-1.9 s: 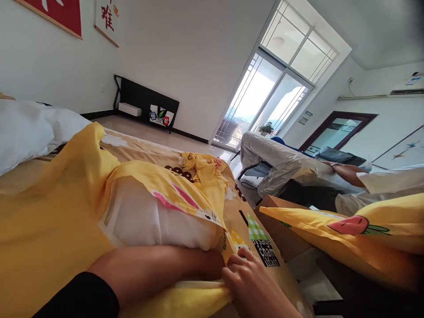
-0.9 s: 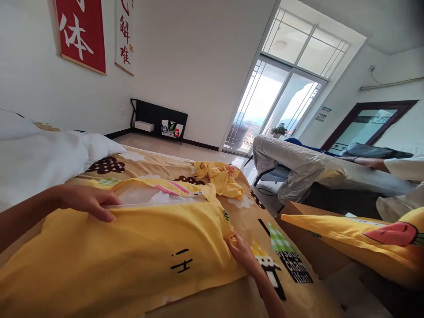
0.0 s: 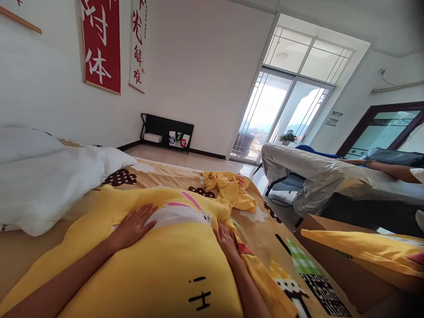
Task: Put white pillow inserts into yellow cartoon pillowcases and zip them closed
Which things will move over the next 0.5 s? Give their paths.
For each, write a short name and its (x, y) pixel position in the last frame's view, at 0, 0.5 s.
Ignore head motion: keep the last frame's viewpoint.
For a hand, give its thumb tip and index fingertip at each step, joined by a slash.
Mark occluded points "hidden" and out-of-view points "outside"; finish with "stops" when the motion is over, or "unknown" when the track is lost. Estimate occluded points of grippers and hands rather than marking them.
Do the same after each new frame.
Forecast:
white pillow in yellow rabbit pillowcase: (159, 256) (163, 264)
left hand: (155, 217)/(158, 205) (138, 226)/(140, 226)
right hand: (222, 221)/(222, 215) (231, 227)/(231, 232)

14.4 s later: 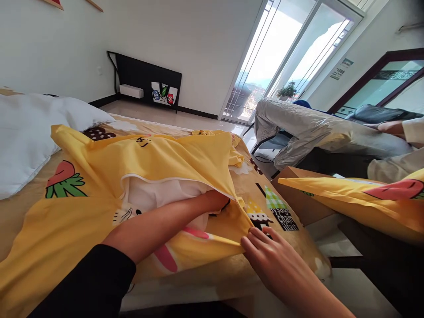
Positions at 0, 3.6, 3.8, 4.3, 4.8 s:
white pillow in yellow rabbit pillowcase: (136, 199) (158, 213) (153, 207) (163, 208) (162, 196)
left hand: (229, 202)/(230, 201) (120, 188)/(113, 198) (116, 183)/(117, 185) (109, 183)/(116, 177) (109, 186)/(119, 182)
right hand: (252, 246)/(247, 254) (251, 224)/(255, 232) (256, 217)/(255, 217) (213, 194)/(214, 184) (223, 189)/(221, 174)

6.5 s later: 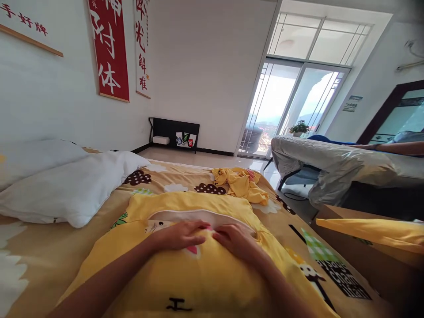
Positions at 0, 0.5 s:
white pillow in yellow rabbit pillowcase: (192, 261) (188, 251)
left hand: (204, 241)/(210, 230) (179, 230)/(175, 242)
right hand: (215, 231)/(214, 238) (223, 234)/(219, 240)

